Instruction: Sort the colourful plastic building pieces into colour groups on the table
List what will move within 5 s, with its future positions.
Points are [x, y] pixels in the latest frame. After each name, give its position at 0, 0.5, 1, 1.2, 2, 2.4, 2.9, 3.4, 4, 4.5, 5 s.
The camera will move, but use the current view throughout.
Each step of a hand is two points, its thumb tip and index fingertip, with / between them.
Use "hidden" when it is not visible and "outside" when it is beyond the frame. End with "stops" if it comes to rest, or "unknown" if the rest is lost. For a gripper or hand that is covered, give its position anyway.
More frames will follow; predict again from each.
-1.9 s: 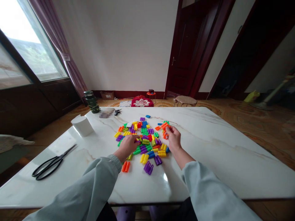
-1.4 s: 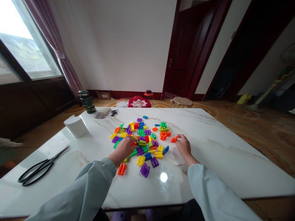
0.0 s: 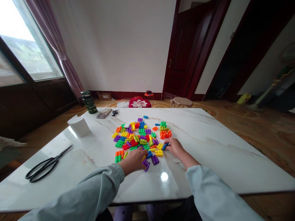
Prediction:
blue building piece: [149, 155] [149, 155] [149, 155] [149, 155] [149, 155] [149, 155] [149, 155] [147, 156] [151, 139] [159, 133] [176, 139]
wide purple building piece: [146, 165] [144, 166] [144, 166] [141, 161] [148, 142] stops
yellow building piece: [143, 158] [143, 158] [142, 158] [141, 155] [143, 140] [143, 142] hidden hidden hidden hidden hidden
left hand: [145, 169]/[147, 157] [140, 164]/[145, 157] [140, 164]/[145, 156] [138, 160]/[144, 154] [146, 144]/[144, 138] [143, 145]/[142, 142] [126, 141]/[130, 134] [127, 142]/[130, 142] [153, 142]/[152, 137] [152, 147]/[155, 138] [149, 167]/[157, 152]
right hand: [167, 147]/[164, 145] [171, 141]/[167, 139] [162, 146]/[160, 144] [159, 147]/[158, 145] [145, 147]/[146, 142] [148, 148]/[148, 144] [153, 143]/[151, 140] [150, 157]/[145, 156] [151, 140]/[148, 136] [161, 133]/[161, 131] [179, 139]/[177, 137]

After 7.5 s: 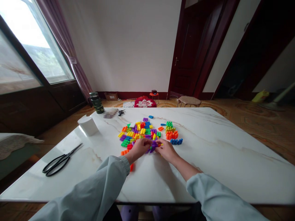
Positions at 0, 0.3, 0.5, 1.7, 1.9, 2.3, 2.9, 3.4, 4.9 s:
purple two-peg building piece: [153, 147] [153, 156] stops
blue multi-peg building piece: [147, 125] [147, 125] [147, 125] [149, 127] [150, 143] [152, 143] [156, 144] stops
left hand: [149, 147]/[153, 145] [141, 138]/[144, 135] [140, 134]/[143, 130] [149, 133]/[151, 127] [153, 140]/[151, 139] [154, 144]/[152, 140] [159, 143]/[156, 145] [159, 140]/[156, 143] [158, 140]/[156, 143]
right hand: [156, 148]/[154, 143] [159, 146]/[156, 145] [158, 145]/[156, 144] [162, 147]/[160, 144] [153, 145]/[155, 137] [154, 143]/[155, 142] [167, 136]/[166, 135] [180, 145]/[180, 138] [170, 138]/[167, 136]

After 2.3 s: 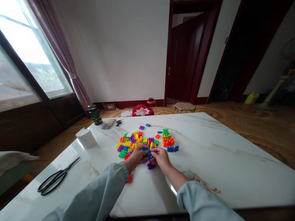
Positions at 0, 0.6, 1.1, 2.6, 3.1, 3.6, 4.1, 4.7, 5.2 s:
blue multi-peg building piece: [148, 152] [152, 152] [152, 152] [151, 152] [154, 152] [150, 151] [152, 152] [155, 150] [154, 147]
left hand: [150, 152]/[148, 149] [155, 151]/[152, 154] [155, 149]/[152, 151] [154, 148]/[153, 151] [156, 151]/[155, 152] [151, 154]/[152, 146] [154, 155]/[152, 145] [155, 147]/[155, 150] [157, 149]/[153, 154]
right hand: [150, 152]/[152, 151] [162, 144]/[162, 143] [177, 151]/[177, 145] [166, 145]/[163, 144] [159, 151]/[156, 149] [179, 151]/[177, 149] [179, 147]/[178, 145] [160, 152]/[153, 148] [156, 149]/[154, 146]

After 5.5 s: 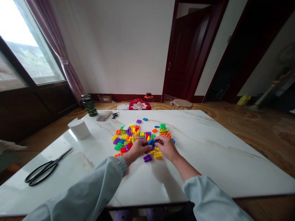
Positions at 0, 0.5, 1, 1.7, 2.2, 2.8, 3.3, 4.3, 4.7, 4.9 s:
blue multi-peg building piece: [153, 142] [165, 142] [165, 145] [165, 145] [165, 145] [165, 145] [165, 145] hidden hidden hidden
red building piece: hidden hidden hidden [125, 150] [127, 147] [133, 145] [139, 142] [167, 143] [166, 148] [165, 148]
left hand: [154, 146]/[151, 146] [142, 142]/[140, 140] [142, 143]/[141, 142] unknown
right hand: [158, 141]/[155, 139] [169, 143]/[166, 142] [169, 144]/[165, 143] [158, 153]/[155, 150] [155, 159]/[157, 150] [137, 160]/[139, 146] [144, 149]/[143, 143] [171, 144]/[170, 142] [170, 149]/[168, 148] [170, 148]/[167, 147]

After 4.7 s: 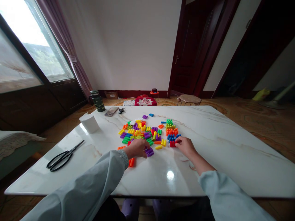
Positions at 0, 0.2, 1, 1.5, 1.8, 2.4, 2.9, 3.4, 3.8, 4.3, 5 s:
joined green and purple building pieces: [148, 139] [148, 139] [148, 139] [148, 139] [148, 139] [145, 143] [145, 137] [152, 141] [157, 135] [151, 136] [151, 138]
left hand: [146, 157]/[149, 151] [146, 156]/[149, 151] [144, 145]/[147, 140] [141, 148]/[147, 142] [139, 148]/[146, 143] [138, 148]/[146, 140] [141, 139]/[144, 135] [151, 142]/[150, 137] [147, 134]/[145, 133] [153, 131]/[151, 135] [154, 132]/[148, 138]
right hand: [177, 144]/[175, 143] [176, 144]/[174, 143] [178, 140]/[177, 138] [164, 141]/[163, 140] [163, 142]/[162, 141] [162, 142]/[160, 141] [161, 142]/[159, 141] [155, 137]/[156, 136] [161, 133]/[162, 135] [153, 135]/[153, 138] [153, 135]/[154, 136]

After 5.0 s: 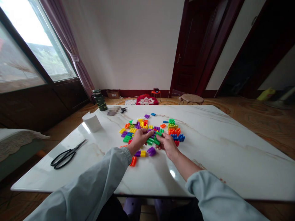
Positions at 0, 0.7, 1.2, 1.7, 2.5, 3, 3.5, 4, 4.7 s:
joined green and purple building pieces: [154, 138] [152, 139] [148, 141] stops
red building piece: [145, 123] [145, 123] [145, 123] [145, 123] [145, 123] [147, 122] [154, 126] [162, 139] [156, 149]
left hand: [156, 132]/[151, 137] [145, 126]/[142, 131] [154, 131]/[150, 137] [147, 132]/[145, 137] [141, 128]/[142, 124] [147, 123]/[148, 122] [155, 125]/[153, 128] [152, 135]/[153, 133] [130, 146]/[135, 141]
right hand: [155, 135]/[156, 136] [155, 136]/[157, 136] [156, 132]/[153, 134] [157, 136]/[159, 133] [154, 143]/[151, 142] [146, 156]/[142, 155] [159, 137]/[159, 135] [160, 143]/[159, 141] [157, 152]/[156, 147]

